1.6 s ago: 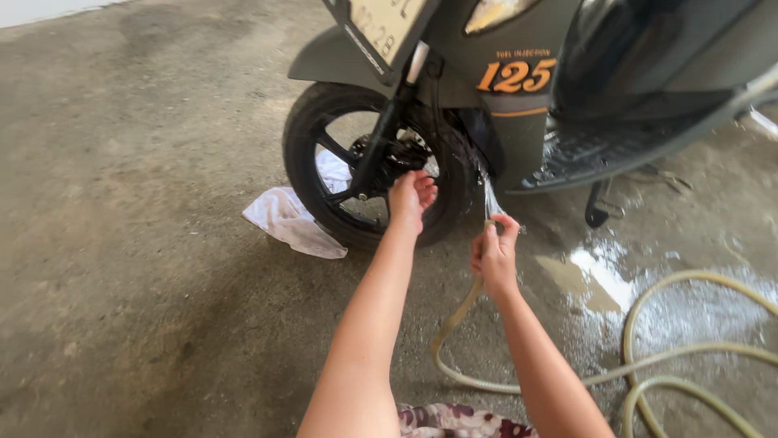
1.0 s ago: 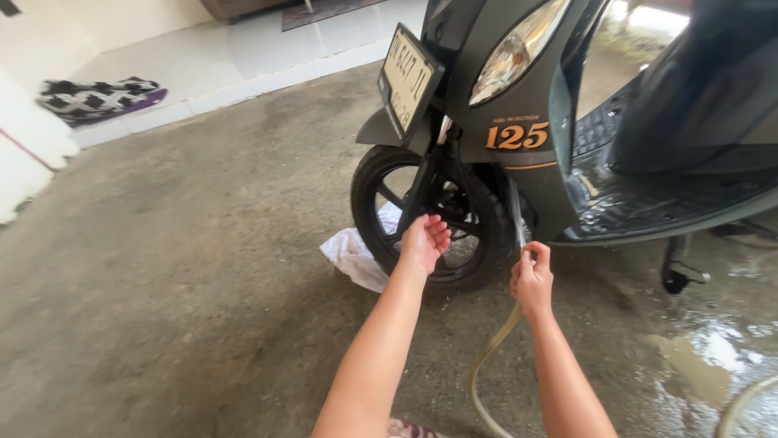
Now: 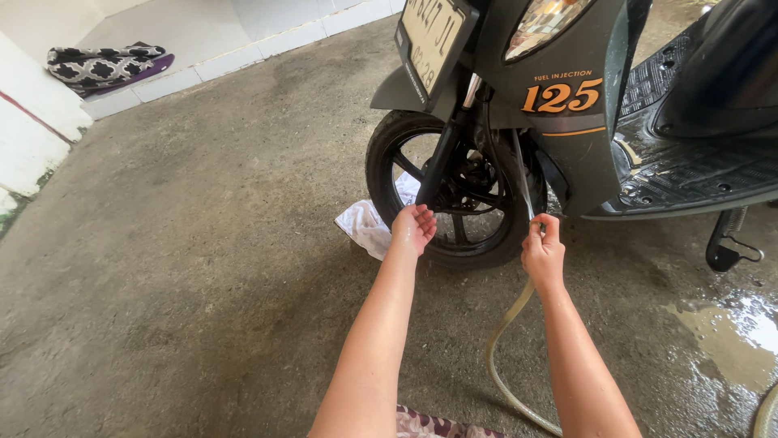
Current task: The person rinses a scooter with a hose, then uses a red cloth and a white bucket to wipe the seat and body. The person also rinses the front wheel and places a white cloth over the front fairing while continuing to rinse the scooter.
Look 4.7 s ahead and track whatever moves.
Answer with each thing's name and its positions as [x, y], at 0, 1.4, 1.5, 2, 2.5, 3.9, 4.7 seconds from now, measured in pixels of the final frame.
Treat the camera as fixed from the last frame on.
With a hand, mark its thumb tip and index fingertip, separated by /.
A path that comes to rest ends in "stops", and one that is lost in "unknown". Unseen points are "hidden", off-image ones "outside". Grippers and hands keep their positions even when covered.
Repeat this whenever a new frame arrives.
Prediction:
yellowish garden hose: [491, 353] [775, 430] [749, 437] outside outside [585, 426] [599, 421]
left hand: [415, 206]/[424, 208] [517, 237]/[517, 236] [518, 237]/[522, 237] [481, 261]/[484, 263] [450, 240]/[447, 233] [379, 210]/[397, 209] [395, 209]/[409, 210]
right hand: [532, 226]/[533, 222] [516, 268]/[523, 263] [524, 272]/[530, 267] [543, 260]/[547, 259] [458, 274]/[460, 272] [444, 241]/[452, 233] [432, 253]/[439, 244]

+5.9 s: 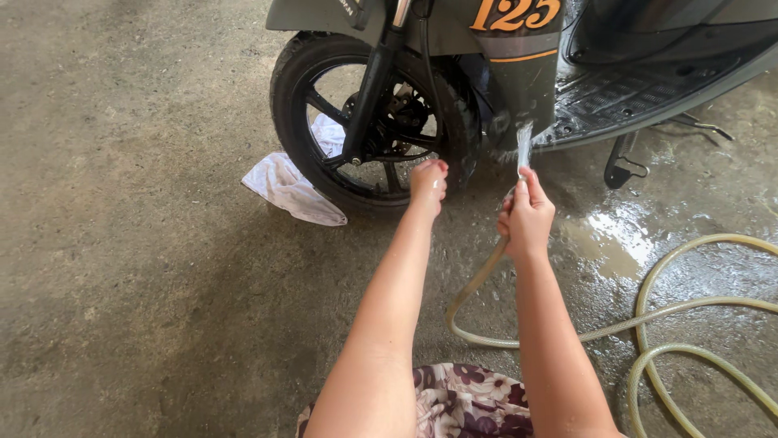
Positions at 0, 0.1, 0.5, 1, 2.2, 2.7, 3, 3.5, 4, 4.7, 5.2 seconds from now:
yellowish garden hose: [620, 326] [616, 325] [604, 321] [565, 324] [632, 333] [648, 339] [683, 338] [501, 275] [479, 266] [492, 261] [486, 256]
white cloth: [289, 189] [289, 189] [289, 189] [289, 189] [389, 209] [469, 268] [494, 229] outside [350, 52] outside outside
left hand: [440, 170]/[445, 166] [429, 175]/[435, 176] [420, 188]/[429, 188] [386, 232]/[383, 236] [387, 171]/[382, 186] [448, 262]/[448, 208] [432, 188]/[430, 172] outside outside outside outside
right hand: [521, 183]/[517, 167] [512, 190]/[507, 178] [426, 226]/[417, 220] [408, 256]/[399, 244] [432, 257]/[444, 225] [453, 225]/[457, 213] [517, 207]/[520, 185] [509, 197]/[505, 172] [489, 202]/[483, 185] [506, 195]/[499, 177] [491, 202]/[485, 184]

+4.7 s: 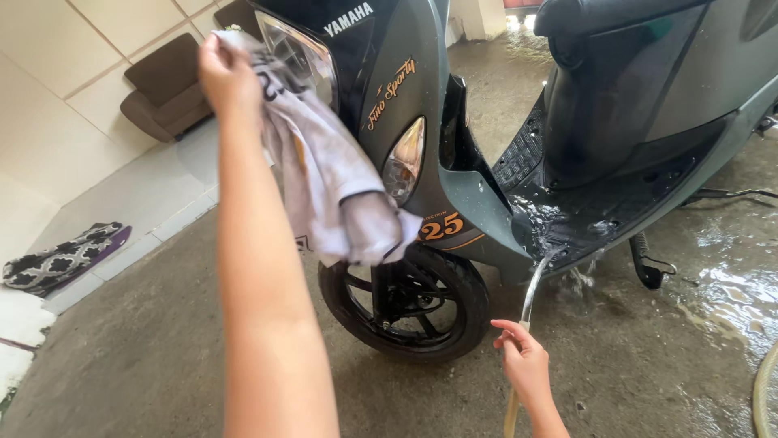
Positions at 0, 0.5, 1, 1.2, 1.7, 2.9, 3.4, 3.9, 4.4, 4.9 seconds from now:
yellowish garden hose: [512, 411] [507, 405] [767, 419] [762, 418] [701, 424] outside outside outside outside outside
white cloth: [326, 170] [341, 217] [349, 210] [346, 210] [354, 255] stops
left hand: [243, 62]/[216, 44] [296, 143]/[301, 139] [308, 143]/[303, 140] [316, 125]/[312, 117] [288, 208]/[295, 209] [390, 340]/[394, 337] [345, 364]/[350, 358] [344, 369]/[349, 363] [376, 342]/[375, 331] [452, 342]/[456, 342]
right hand: [507, 340]/[495, 324] [498, 347]/[487, 331] [493, 404]/[484, 391] [497, 421]/[489, 406] [491, 381]/[493, 354] [400, 377]/[395, 357] [399, 379]/[396, 363] [394, 370]/[390, 355] [396, 393]/[390, 379] [443, 406]/[438, 387]

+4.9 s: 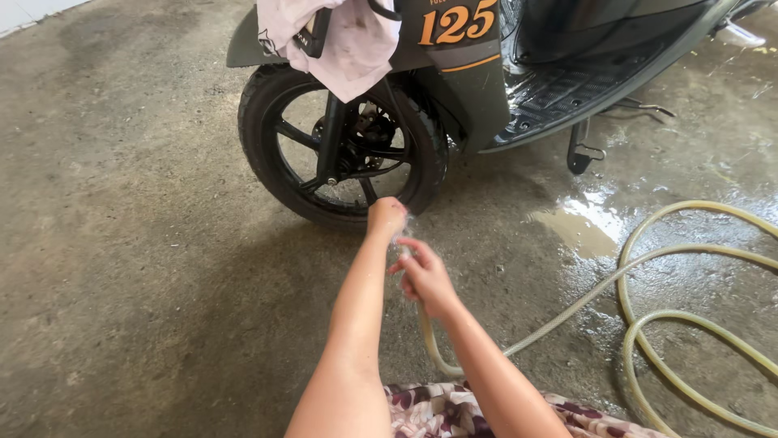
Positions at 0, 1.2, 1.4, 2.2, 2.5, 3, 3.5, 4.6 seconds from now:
yellowish garden hose: [614, 277] [609, 281] [609, 281] [676, 251] [700, 259] outside outside outside
left hand: [400, 208]/[403, 209] [403, 224]/[404, 209] [407, 199]/[410, 190] [497, 217]/[502, 223] [562, 219]/[570, 223] [755, 246]/[723, 245] outside unknown
right hand: [402, 257]/[396, 241] [430, 230]/[436, 223] [414, 239]/[418, 231] [558, 204]/[550, 188] [612, 186]/[601, 174] [762, 229]/[737, 228] outside outside

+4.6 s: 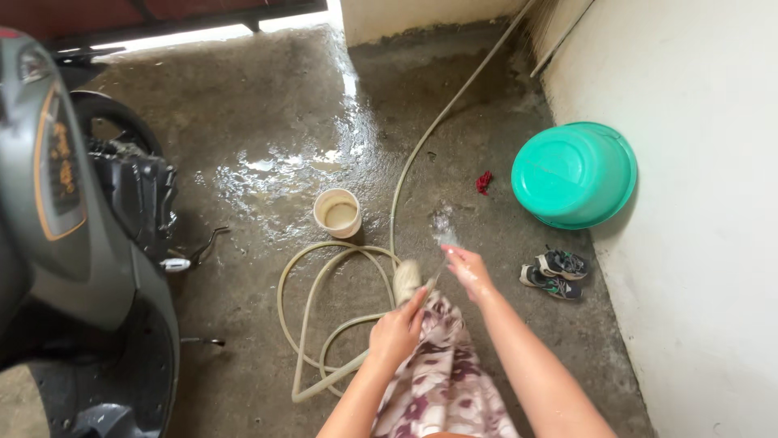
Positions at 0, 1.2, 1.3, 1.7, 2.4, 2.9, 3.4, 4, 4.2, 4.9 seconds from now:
yellowish garden hose: [340, 258] [386, 217] [384, 218] [359, 229] [360, 268] [363, 230] [346, 141] [309, 36] [284, 28] [295, 105]
white plastic bucket: [338, 213] [338, 213] [338, 213] [338, 213] [386, 215] [380, 177] [365, 103] [312, 74] [298, 67] outside
red cloth: [484, 183] [484, 183] [486, 178] [403, 184] hidden hidden [393, 105] [330, 61] [312, 50] outside
left hand: [421, 314]/[425, 288] [444, 218]/[437, 211] [440, 220]/[433, 214] [417, 219]/[406, 217] [427, 230]/[418, 228] [409, 180]/[399, 181] [371, 91]/[361, 94] [318, 9]/[307, 13] [296, 6]/[285, 8] [325, 49]/[318, 55]
right hand: [450, 252]/[443, 247] [482, 197]/[485, 193] [479, 191]/[488, 187] [411, 191]/[409, 187] [417, 220]/[409, 218] [417, 169]/[413, 166] [383, 107]/[377, 97] [333, 47]/[333, 55] [317, 39]/[320, 48] outside

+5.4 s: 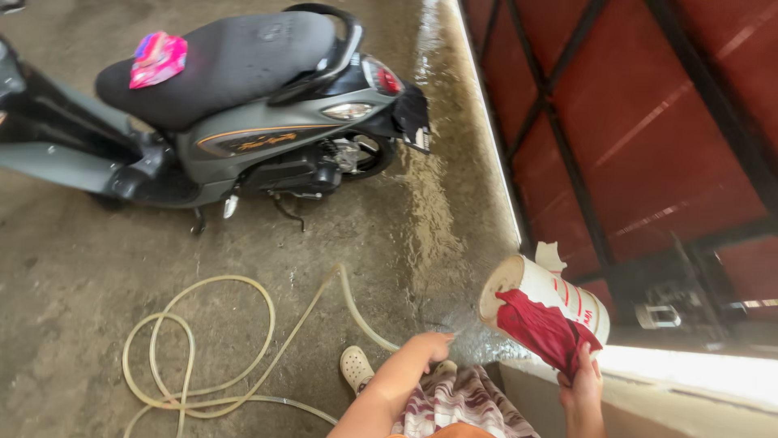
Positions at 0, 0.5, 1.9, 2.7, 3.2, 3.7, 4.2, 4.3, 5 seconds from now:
yellowish garden hose: [267, 347] [214, 321] [284, 2] [287, 7] [125, 120] [98, 165] [39, 126] [21, 107] outside
white plastic bucket: [545, 304] [465, 265] outside outside [290, 15] outside outside outside outside
red cloth: [545, 331] [439, 301] [310, 3] [325, 2] [293, 3] [297, 7] outside outside outside
left hand: [439, 352]/[454, 333] [371, 299]/[387, 283] [285, 0]/outside [285, 6]/[282, 2] outside [246, 14]/outside outside outside outside
right hand: [587, 342]/[585, 343] [453, 290]/[467, 286] [328, 20]/outside outside outside [324, 7]/outside outside outside outside

